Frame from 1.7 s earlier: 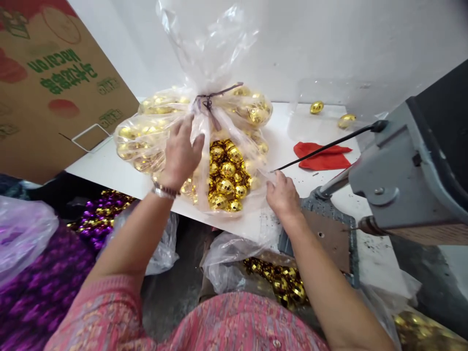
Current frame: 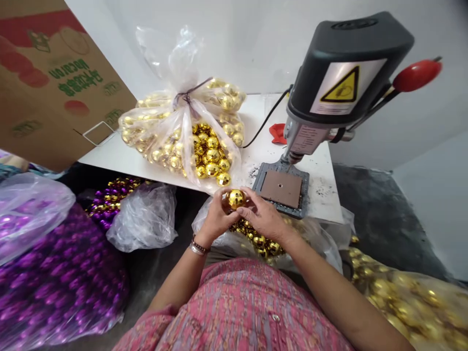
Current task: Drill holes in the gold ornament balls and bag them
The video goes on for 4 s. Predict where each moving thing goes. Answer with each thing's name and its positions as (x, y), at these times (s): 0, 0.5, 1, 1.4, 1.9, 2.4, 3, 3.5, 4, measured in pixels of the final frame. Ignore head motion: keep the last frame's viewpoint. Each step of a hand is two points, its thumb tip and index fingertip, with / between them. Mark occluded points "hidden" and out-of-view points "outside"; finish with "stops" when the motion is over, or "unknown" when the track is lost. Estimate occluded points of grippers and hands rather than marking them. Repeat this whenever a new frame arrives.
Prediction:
drill press lever with red knob: (384, 100) (384, 100) (384, 100) (384, 100) (384, 100) (384, 100) (376, 104) (354, 141) (340, 152)
gold ornament ball: (235, 199) (258, 203) (271, 176) (277, 177) (278, 176) (281, 178) (284, 179) stops
left hand: (241, 209)/(231, 191) (266, 217)/(257, 196) (277, 181)/(270, 173) (280, 184)/(277, 173) (282, 184)/(280, 172) (286, 189)/(282, 170) (289, 190)/(287, 179) stops
right hand: (237, 206)/(237, 187) (266, 202)/(255, 203) (286, 220)/(281, 225) (295, 225)/(288, 228) (296, 224)/(289, 229) (327, 210)/(312, 215) outside/(393, 71) (401, 102)/(395, 132) (363, 153)/(363, 164)

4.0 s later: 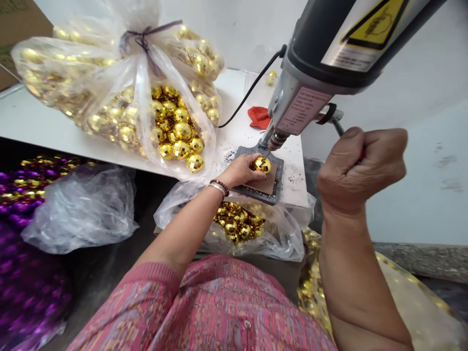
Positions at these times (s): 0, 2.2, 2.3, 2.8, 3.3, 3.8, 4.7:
drill press lever with red knob: (339, 128) (366, 100) (367, 101) (366, 103) (367, 110) (358, 128) (367, 106)
gold ornament ball: (195, 163) (195, 161) (223, 162) (250, 161) (257, 165) stops
left hand: (263, 176)/(262, 168) (206, 161)/(188, 147) (225, 159)/(221, 152) (257, 163)/(250, 157) (262, 174)/(257, 155) (262, 175)/(258, 157) (262, 177)/(259, 160)
right hand: (360, 131)/(343, 150) (427, 35)/(428, 73) (430, 31)/(437, 65) (414, 19)/(433, 58) (397, 49)/(409, 83) (353, 122)/(342, 140) (412, 66)/(377, 109)

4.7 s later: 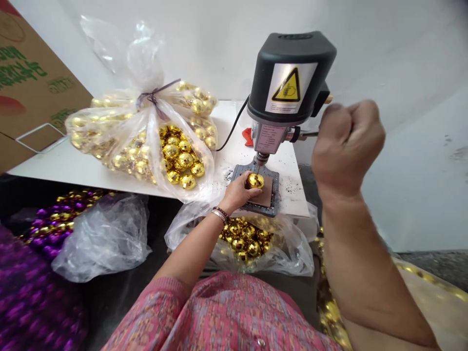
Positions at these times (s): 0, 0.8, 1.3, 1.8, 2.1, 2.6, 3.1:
gold ornament ball: (255, 182) (242, 219) hidden hidden hidden hidden hidden
gold ornament ball: (188, 182) (188, 182) (188, 182) (195, 179) (226, 178) (247, 178) (257, 180)
left hand: (259, 192)/(255, 177) (246, 233)/(243, 210) (181, 184)/(185, 175) (199, 180)/(191, 176) (227, 178)/(227, 176) (254, 182)/(251, 180) (259, 190)/(258, 174)
right hand: (336, 104)/(330, 131) (344, 94)/(345, 116) unknown

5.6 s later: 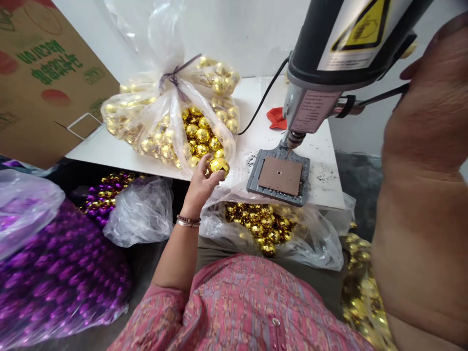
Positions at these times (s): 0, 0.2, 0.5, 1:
gold ornament ball: (219, 167) (259, 167) (280, 162) (290, 166)
left hand: (225, 172)/(218, 159) (260, 171)/(256, 166) (278, 167)/(273, 162) (283, 176)/(280, 157)

